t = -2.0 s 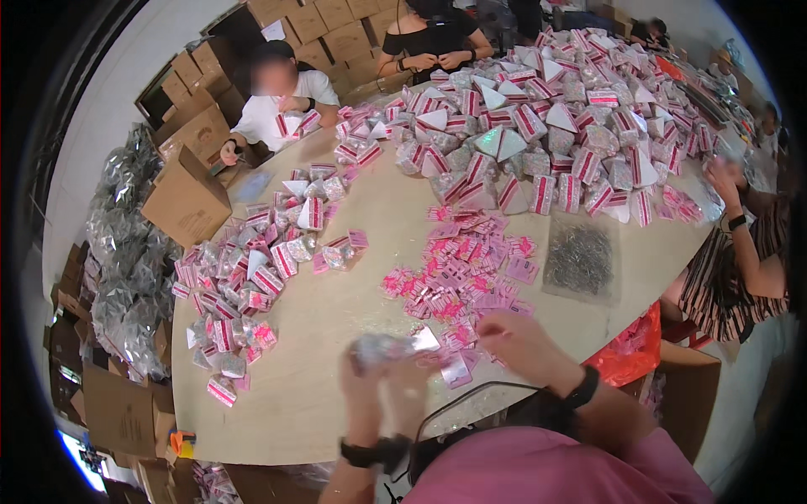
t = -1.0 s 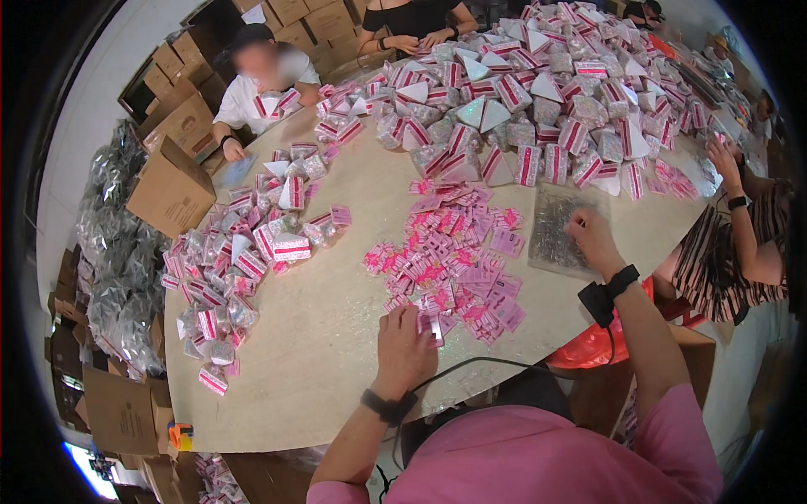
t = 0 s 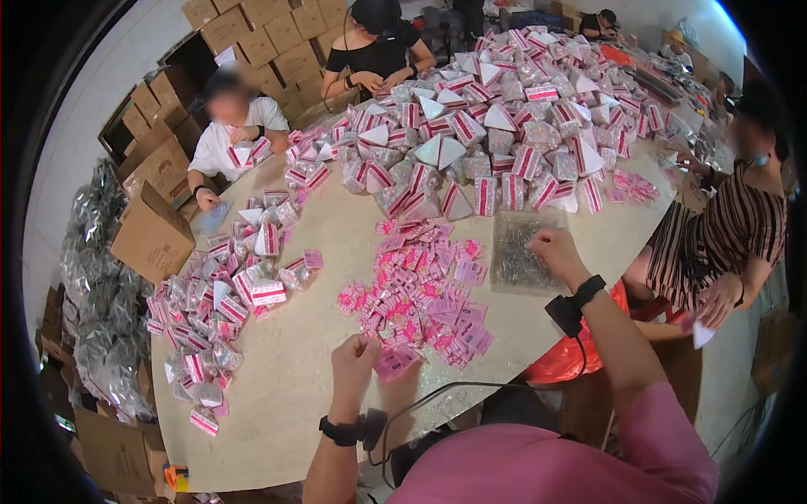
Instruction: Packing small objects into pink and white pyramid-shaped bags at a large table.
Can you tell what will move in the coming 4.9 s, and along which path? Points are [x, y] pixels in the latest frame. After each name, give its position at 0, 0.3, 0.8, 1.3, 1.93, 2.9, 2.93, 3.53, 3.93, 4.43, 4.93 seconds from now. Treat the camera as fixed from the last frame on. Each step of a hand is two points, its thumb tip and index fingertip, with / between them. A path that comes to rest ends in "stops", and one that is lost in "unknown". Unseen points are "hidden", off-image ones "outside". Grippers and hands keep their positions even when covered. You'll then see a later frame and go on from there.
pink paper tag: [393, 362] [395, 361] [388, 349] [403, 366] [412, 353] [424, 382] [423, 383] [453, 390] [411, 353] [421, 358] [504, 378]
small metal pin: hidden hidden [502, 249] [423, 336] [418, 345] hidden hidden hidden hidden hidden hidden
left hand: [377, 340]/[377, 349] [378, 346]/[377, 351] [368, 334]/[371, 341] [386, 340]/[395, 339] [410, 358]/[414, 341] [412, 356]/[404, 353] [415, 357]/[406, 353] [418, 373]/[408, 373] [406, 357]/[406, 369] [413, 332]/[413, 341] [458, 208]/[440, 181]
right hand: [531, 244]/[534, 250] [534, 242]/[539, 244] [502, 246]/[501, 252] [429, 327]/[427, 318] [428, 342]/[424, 339] [415, 352]/[414, 353] [415, 352]/[414, 354] [419, 369]/[419, 369] [417, 366]/[415, 358] [437, 354]/[431, 346] [479, 345]/[471, 351]

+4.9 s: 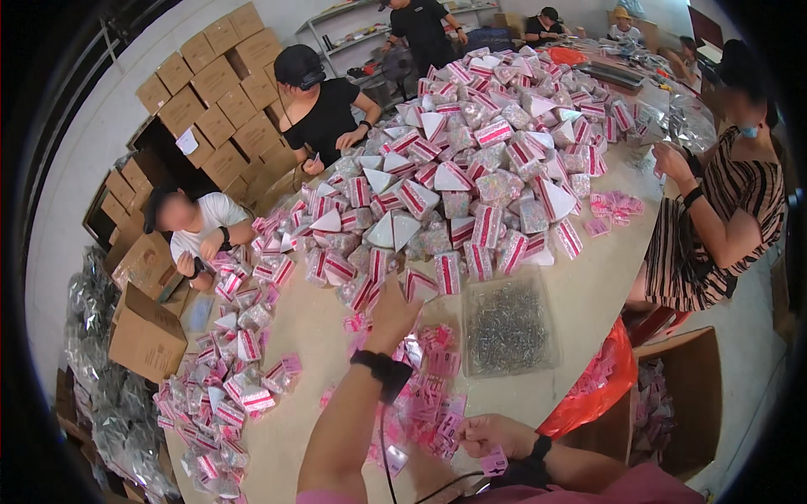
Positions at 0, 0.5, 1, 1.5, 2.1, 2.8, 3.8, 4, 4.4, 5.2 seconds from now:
pyramid-shaped glitter packet with pink stripe: [419, 286] [397, 287] [437, 480] outside outside outside [317, 491] [320, 489] [320, 491] [314, 498]
pink paper tag: [493, 461] [494, 465] [484, 471] outside outside [469, 503] hidden hidden hidden hidden
left hand: [418, 298]/[394, 271] [399, 295]/[387, 279] [375, 442]/[393, 437] outside/[442, 494] outside outside/[363, 498] [372, 490]/[341, 467] [372, 488]/[344, 464] [378, 487]/[342, 464] [383, 487]/[333, 468]
right hand: [462, 435]/[456, 441] [462, 442]/[457, 448] [455, 441]/[450, 445] [445, 478]/[441, 483] [442, 485]/[437, 489] [417, 476]/[413, 478] [372, 502]/[360, 492] [371, 499]/[361, 491] [372, 492]/[367, 487] [378, 490]/[371, 484]

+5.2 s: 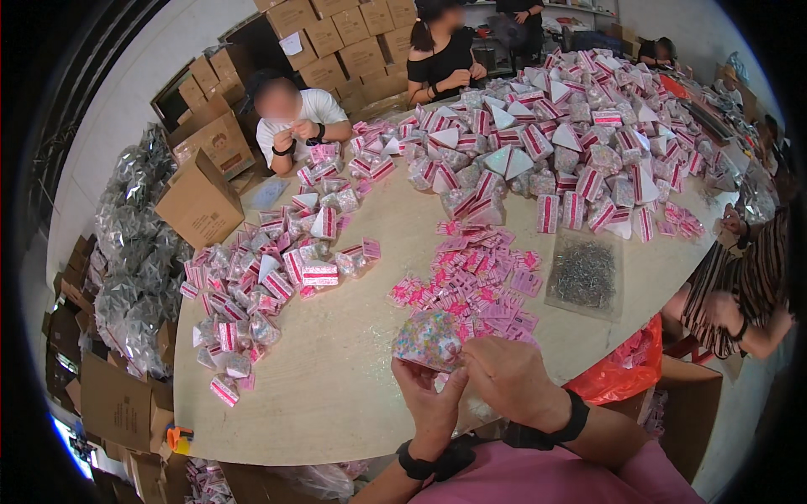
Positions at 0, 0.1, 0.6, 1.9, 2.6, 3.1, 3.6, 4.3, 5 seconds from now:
pyramid-shaped glitter packet with pink stripe: [427, 340] [426, 342] [435, 340] [334, 328] [302, 317] stops
pink paper tag: hidden hidden hidden hidden hidden hidden [467, 339] [451, 342] [454, 346]
small metal pin: hidden hidden hidden hidden hidden hidden [587, 259] [515, 328] [500, 339]
left hand: [468, 366]/[412, 341] [467, 366]/[409, 342] [461, 364]/[416, 345] [320, 341]/[332, 335] [456, 384]/[447, 357] [468, 349]/[460, 330] [464, 337]/[450, 321] [431, 336]/[456, 329] [442, 350]/[437, 320]
right hand: [471, 363]/[468, 353] [471, 364]/[468, 355] [471, 359]/[473, 352] [509, 334]/[503, 335] [571, 293]/[573, 287] [585, 270]/[588, 268] [588, 262]/[588, 267] [518, 333]/[517, 334] [509, 346]/[512, 348]

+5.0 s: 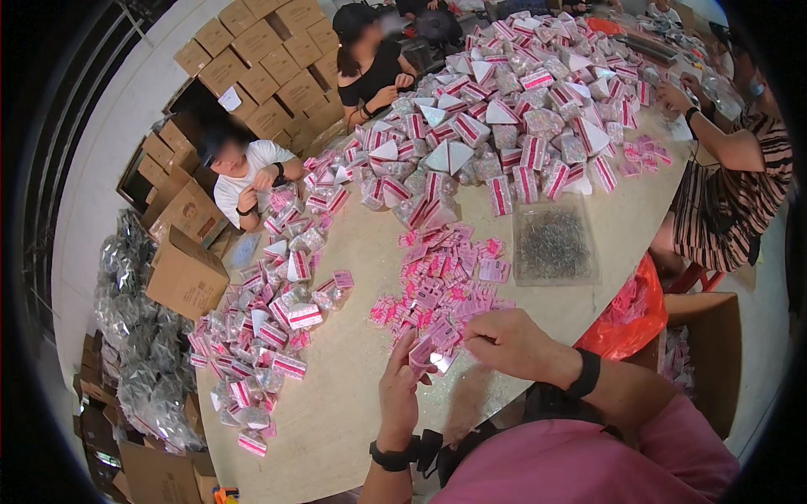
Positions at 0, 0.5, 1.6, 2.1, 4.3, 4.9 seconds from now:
pyramid-shaped glitter packet with pink stripe: [438, 218] [438, 218] [438, 218] [438, 218] [414, 211] [401, 294]
pink paper tag: [425, 354] [438, 363] [436, 366] [473, 392] [541, 367] [540, 365]
small metal pin: [463, 338] [452, 361] [438, 361] hidden hidden hidden
left hand: [410, 362]/[407, 333] [423, 366]/[429, 343] [433, 367]/[436, 370] [453, 383]/[439, 345] [450, 216]/[446, 193] [409, 309]/[388, 277]
right hand: [473, 343]/[478, 343] [472, 382]/[480, 384] [446, 362]/[440, 357] [451, 365]/[456, 376] [516, 342]/[508, 346] [515, 336]/[508, 342]

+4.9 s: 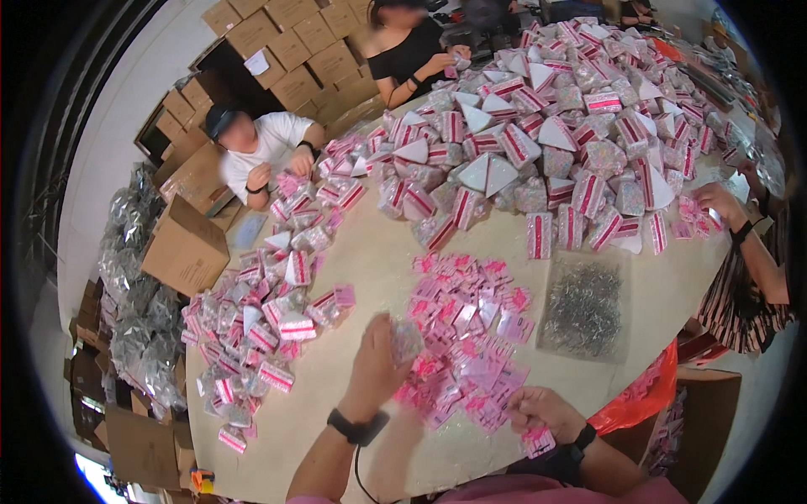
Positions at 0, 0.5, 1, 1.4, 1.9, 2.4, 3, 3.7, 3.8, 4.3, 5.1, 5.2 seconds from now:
pyramid-shaped glitter packet with pink stripe: [405, 341] [377, 431] [385, 428] [384, 436] [367, 436] [360, 459] [364, 462] [369, 459] [373, 454] [382, 454] [239, 352] [227, 343]
pink paper tag: [538, 441] [540, 439] [540, 438] [541, 440] [531, 439] [405, 484] [404, 491] [414, 483] [415, 481] hidden hidden hidden
left hand: [412, 356]/[393, 321] [379, 415]/[355, 397] [375, 405]/[354, 396] [381, 425]/[364, 408] [351, 433]/[374, 408] [376, 473]/[361, 419] [393, 475]/[349, 424] [410, 472]/[347, 428] [414, 466]/[350, 427] [419, 463]/[374, 428] [244, 372]/[249, 358] [233, 367]/[243, 360]
right hand: [520, 406]/[511, 409] [525, 398]/[518, 400] [527, 397]/[519, 400] [525, 399]/[518, 402] [512, 402]/[506, 401] [413, 476]/[405, 467] [410, 479]/[402, 474] [419, 470]/[418, 467] [421, 469]/[420, 466] [416, 463]/[416, 447] [445, 454]/[449, 444] [452, 451]/[456, 440]

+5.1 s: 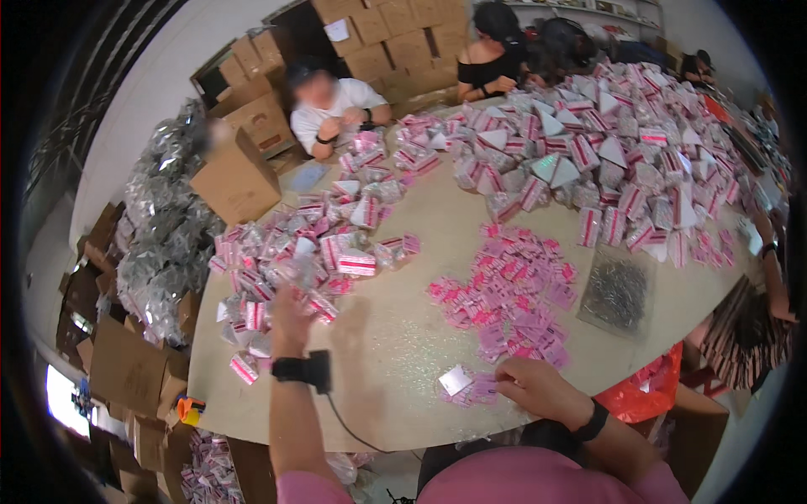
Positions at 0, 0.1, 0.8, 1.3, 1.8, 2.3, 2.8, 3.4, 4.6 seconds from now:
pyramid-shaped glitter packet with pink stripe: [295, 271] [282, 261] hidden hidden hidden hidden hidden hidden hidden
small bunch of pink paper tags: [469, 387] [469, 387] [481, 382] [497, 354] [492, 344] [484, 345] [502, 354] [489, 360] [469, 355]
small metal pin: hidden hidden hidden hidden [635, 284] [625, 279] [576, 312] [491, 356] [506, 355]
left hand: [296, 291]/[301, 281] [282, 286]/[290, 283] [468, 389]/[459, 360] [465, 353]/[445, 328] [461, 347]/[451, 330] [459, 339]/[452, 330] [471, 347]/[473, 333] [472, 349]/[464, 332] [439, 353]/[454, 336]
right hand: [499, 387]/[501, 380] [505, 386]/[507, 377] [623, 310]/[623, 305] [640, 288]/[639, 283] [634, 288]/[632, 290] [632, 291]/[628, 286] [521, 362]/[514, 361] [497, 363]/[494, 360] [511, 361]/[511, 353]

